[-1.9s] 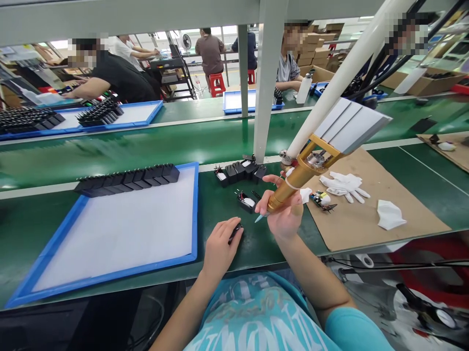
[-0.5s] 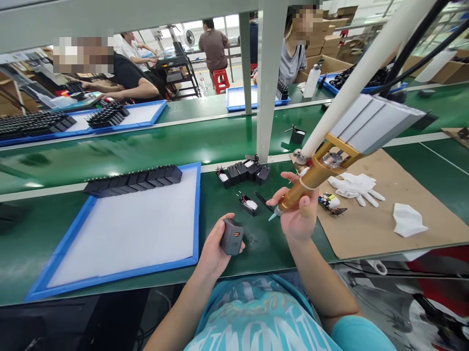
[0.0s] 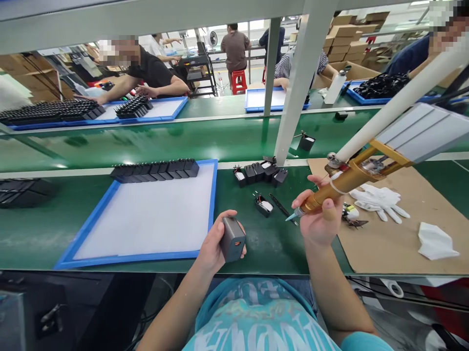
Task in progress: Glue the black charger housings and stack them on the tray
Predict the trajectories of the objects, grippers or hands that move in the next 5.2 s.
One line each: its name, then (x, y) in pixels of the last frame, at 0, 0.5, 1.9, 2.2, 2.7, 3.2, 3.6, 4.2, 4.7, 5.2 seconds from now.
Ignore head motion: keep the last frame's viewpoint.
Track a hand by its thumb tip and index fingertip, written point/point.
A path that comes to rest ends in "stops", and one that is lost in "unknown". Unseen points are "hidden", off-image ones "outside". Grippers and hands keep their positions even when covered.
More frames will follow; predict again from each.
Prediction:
gold and grey glue dispenser: (366, 168) (343, 180) (342, 179) (347, 178) (344, 167) (326, 167) (331, 167) (328, 169) (327, 171) (339, 166)
black charger housing: (232, 239) (157, 194) (113, 186) stops
black charger housing: (306, 143) (306, 143) hidden (245, 160) (240, 235) (240, 240) (239, 239) (238, 235) (241, 239) (245, 234)
left hand: (222, 221)/(234, 215) (160, 193)/(155, 185) (277, 139)/(267, 125) (245, 178)/(242, 154) (242, 243)/(241, 215) (245, 240)/(238, 227) (247, 239)/(240, 227) (245, 238)/(240, 222) (250, 238)/(244, 223) (255, 237)/(250, 221)
right hand: (327, 197)/(323, 186) (322, 196)/(327, 180) (326, 202)/(319, 183) (326, 206)/(319, 187) (306, 203)/(303, 188) (298, 201)/(274, 187) (303, 203)/(275, 195) (299, 206)/(273, 185) (299, 210)/(270, 190) (323, 199)/(295, 181)

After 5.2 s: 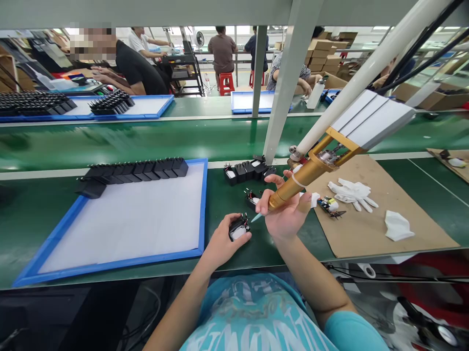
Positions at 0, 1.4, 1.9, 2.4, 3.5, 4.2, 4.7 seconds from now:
gold and grey glue dispenser: (322, 159) (330, 161) (332, 160) (334, 161) (333, 163) (324, 166) (330, 161)
black charger housing: (239, 228) (244, 228) (237, 230) (210, 234) (103, 187) stops
black charger housing: hidden (245, 134) (245, 134) (245, 134) (245, 134) (234, 176) (245, 227)
left hand: (248, 233)/(242, 218) (248, 227)/(249, 221) (232, 217)/(237, 214) (200, 222)/(217, 213) (212, 151)/(205, 138) (225, 193)/(220, 174) (240, 222)/(238, 211)
right hand: (310, 189)/(285, 175) (312, 188)/(293, 177) (313, 188)/(297, 176) (311, 188)/(300, 175) (308, 191)/(297, 179) stops

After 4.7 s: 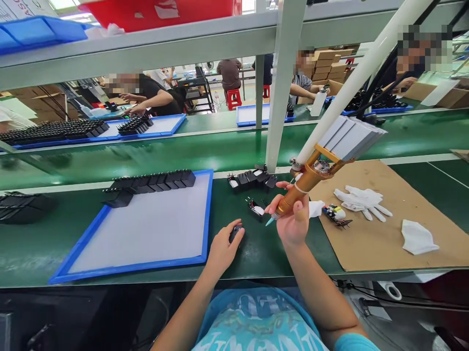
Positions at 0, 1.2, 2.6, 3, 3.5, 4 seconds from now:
gold and grey glue dispenser: (318, 170) (317, 174) (307, 176) (309, 175) (328, 172) (334, 171)
black charger housing: (235, 232) (249, 256) (241, 242) (242, 242) (234, 236) (242, 237)
left hand: (241, 230)/(240, 219) (248, 261)/(248, 240) (252, 248)/(246, 234) (252, 246)/(247, 232) (241, 238)/(240, 221) (247, 238)/(251, 231)
right hand: (296, 201)/(289, 189) (289, 208)/(286, 195) (278, 213)/(262, 192) (285, 216)/(264, 195) (311, 205)/(291, 185) (316, 203)/(299, 187)

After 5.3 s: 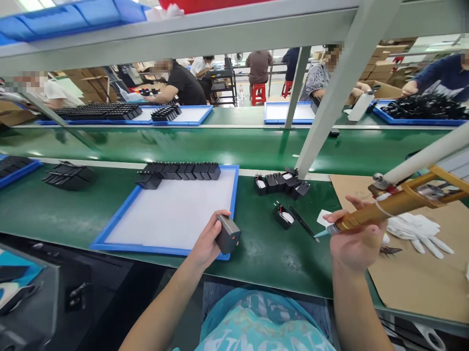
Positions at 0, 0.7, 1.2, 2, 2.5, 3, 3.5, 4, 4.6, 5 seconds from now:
gold and grey glue dispenser: (418, 195) (415, 191) (411, 190) (403, 189) (377, 192) (382, 195) (384, 193) (378, 199) (385, 195) (391, 194)
black charger housing: (227, 234) (156, 173) (161, 182) stops
black charger housing: (260, 185) (260, 185) (260, 182) (269, 252) (262, 248) (263, 249) (264, 248) (271, 251) (264, 246) (268, 241)
left hand: (221, 221)/(229, 215) (171, 173)/(166, 165) (267, 192)/(260, 170) (273, 267)/(270, 229) (266, 255)/(263, 241) (269, 253)/(262, 241) (270, 253)/(263, 240) (277, 253)/(273, 241) (268, 252)/(264, 241) (274, 239)/(276, 229)
right hand: (375, 227)/(369, 205) (366, 221)/(360, 205) (362, 221)/(358, 205) (359, 223)/(352, 208) (342, 227)/(319, 205) (349, 228)/(316, 209) (349, 229)/(316, 205) (339, 235)/(309, 219) (359, 234)/(328, 205) (360, 229)/(336, 206)

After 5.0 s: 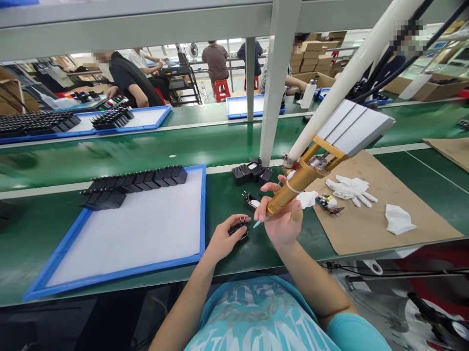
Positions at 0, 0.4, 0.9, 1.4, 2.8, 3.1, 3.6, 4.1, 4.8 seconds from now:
gold and grey glue dispenser: (315, 164) (316, 165) (322, 165) (325, 163) (323, 161) (323, 162) (324, 163) (317, 161) (310, 166)
black charger housing: (237, 230) (238, 229) (240, 234) (229, 234) (124, 197) stops
black charger housing: (237, 175) (237, 175) (237, 175) (237, 175) (237, 175) (237, 172) (231, 239) (236, 235) (239, 236)
left hand: (245, 227)/(246, 217) (238, 232)/(246, 216) (245, 230)/(248, 225) (222, 219)/(233, 217) (180, 181)/(173, 169) (242, 181)/(237, 166) (234, 251)/(239, 226) (227, 235)/(230, 223) (245, 241)/(238, 230)
right hand: (298, 198)/(281, 183) (301, 197)/(285, 183) (303, 195)/(288, 184) (304, 193)/(293, 179) (301, 192)/(293, 176) (300, 192)/(294, 176) (300, 196)/(293, 179) (292, 196)/(285, 179) (285, 201)/(267, 187)

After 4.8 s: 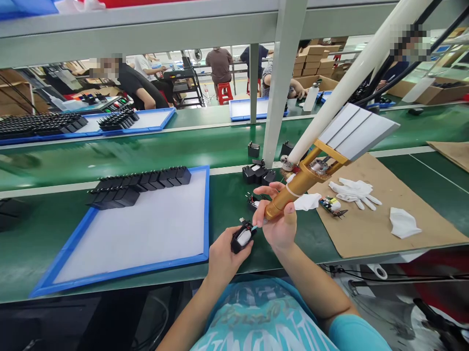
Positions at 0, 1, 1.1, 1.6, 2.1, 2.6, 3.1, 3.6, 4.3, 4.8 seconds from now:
gold and grey glue dispenser: (315, 168) (306, 166) (306, 166) (313, 165) (324, 164) (327, 163) (328, 165) (332, 162) (335, 167) (337, 175)
black charger housing: (243, 237) (243, 238) (242, 238) (241, 233) (243, 228) (246, 231) (237, 232) (215, 232) (124, 188) hidden
black charger housing: (254, 150) (254, 150) (254, 150) (254, 150) (254, 150) (254, 150) (254, 150) (254, 150) (254, 150) (167, 148)
left hand: (248, 241)/(242, 231) (252, 239)/(245, 228) (252, 239)/(245, 228) (247, 238)/(243, 223) (246, 228)/(250, 217) (251, 229)/(254, 221) (233, 219)/(236, 215) (208, 218)/(215, 212) (140, 177)/(133, 169) (177, 158)/(174, 155)
right hand: (291, 201)/(272, 188) (279, 204)/(261, 185) (278, 205)/(261, 193) (297, 202)/(275, 182) (308, 197)/(290, 180) (310, 196)/(294, 182) (312, 195)/(297, 183) (315, 194)/(301, 178) (313, 193)/(300, 178) (318, 194)/(304, 180)

